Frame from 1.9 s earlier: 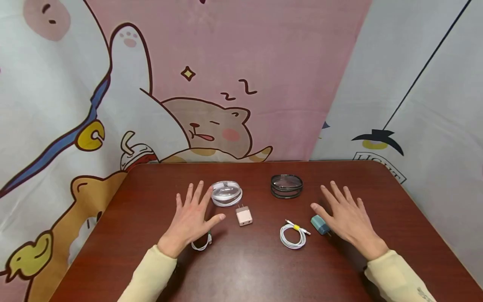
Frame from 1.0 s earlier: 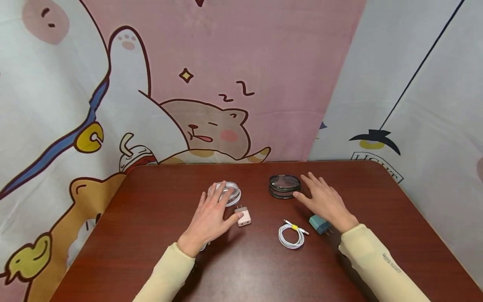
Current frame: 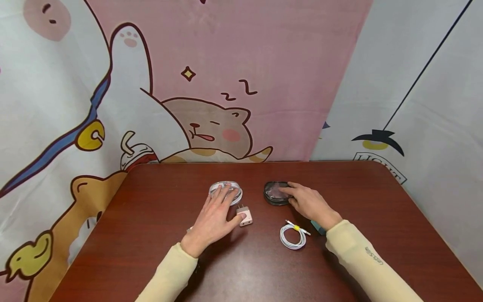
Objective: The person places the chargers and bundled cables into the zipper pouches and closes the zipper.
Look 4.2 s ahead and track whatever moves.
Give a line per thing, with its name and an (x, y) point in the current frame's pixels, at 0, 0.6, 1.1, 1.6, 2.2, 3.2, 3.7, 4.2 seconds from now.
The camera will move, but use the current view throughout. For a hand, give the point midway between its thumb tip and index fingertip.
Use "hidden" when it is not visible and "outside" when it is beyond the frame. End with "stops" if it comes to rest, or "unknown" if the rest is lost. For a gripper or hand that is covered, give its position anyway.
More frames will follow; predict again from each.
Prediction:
black zipper pouch with clear lid: (278, 193) (269, 207) (273, 207) (275, 206) (272, 205) (268, 206) stops
left hand: (247, 202) (255, 207) (275, 206) (284, 208) (277, 202) (265, 189) stops
right hand: (290, 195) (282, 209) (295, 202) (303, 203) (297, 205) (288, 214) (289, 214) (299, 227)

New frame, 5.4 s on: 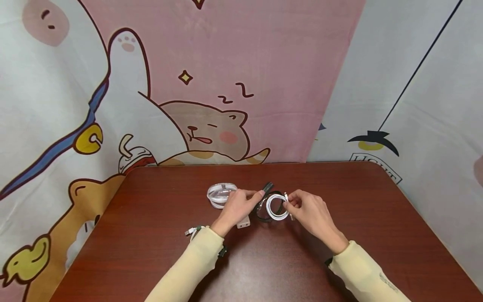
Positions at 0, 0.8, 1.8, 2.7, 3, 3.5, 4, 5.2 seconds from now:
coiled white cable with yellow tie: (278, 206) (274, 207) (273, 209) (270, 210) stops
left hand: (267, 194) (268, 196) (267, 198) (267, 197) (267, 197) (268, 195) (271, 199) (272, 204)
right hand: (292, 204) (289, 204) (285, 204) (283, 215) (282, 214) (291, 202) (295, 200) (311, 209)

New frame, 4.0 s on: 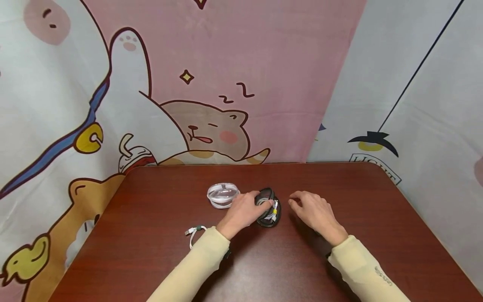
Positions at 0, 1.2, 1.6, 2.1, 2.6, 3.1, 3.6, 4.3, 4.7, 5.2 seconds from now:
teal charger: (322, 222) (322, 222) (319, 223) (319, 222) (299, 209) (281, 205) (275, 206) (272, 207) stops
right hand: (296, 200) (311, 209) (319, 220) (323, 221) (304, 208) (286, 204) (279, 205) (276, 212) stops

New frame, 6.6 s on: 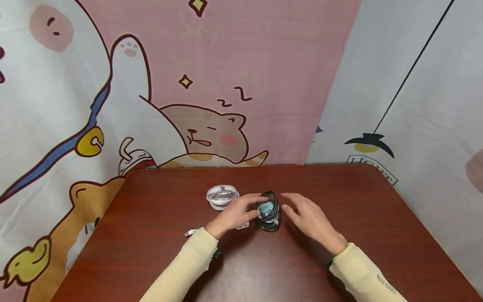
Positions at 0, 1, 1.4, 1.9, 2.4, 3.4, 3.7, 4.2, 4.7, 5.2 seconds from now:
left hand: (269, 206) (269, 211) (268, 213) (270, 219) (273, 218) (280, 220) stops
right hand: (288, 201) (281, 214) (283, 212) (288, 208) (292, 209) (289, 230) (291, 228) (295, 227) (299, 224) (300, 221)

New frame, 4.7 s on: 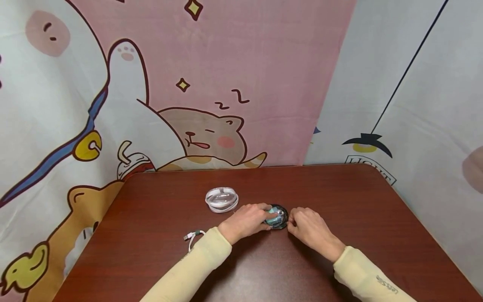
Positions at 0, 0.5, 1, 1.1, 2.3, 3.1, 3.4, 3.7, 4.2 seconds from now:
left hand: (280, 224) (279, 224) (278, 225) (276, 222) (284, 224) (278, 234) (279, 230) (284, 226) (283, 229)

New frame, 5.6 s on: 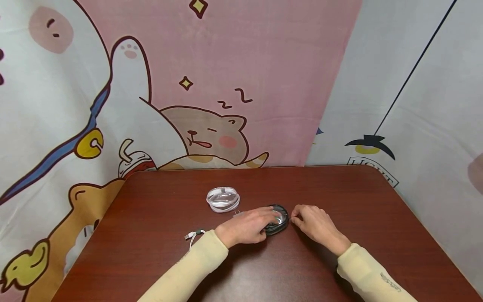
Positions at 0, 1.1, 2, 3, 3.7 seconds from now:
right hand: (299, 220) (299, 223) (296, 216) (288, 210) (291, 208)

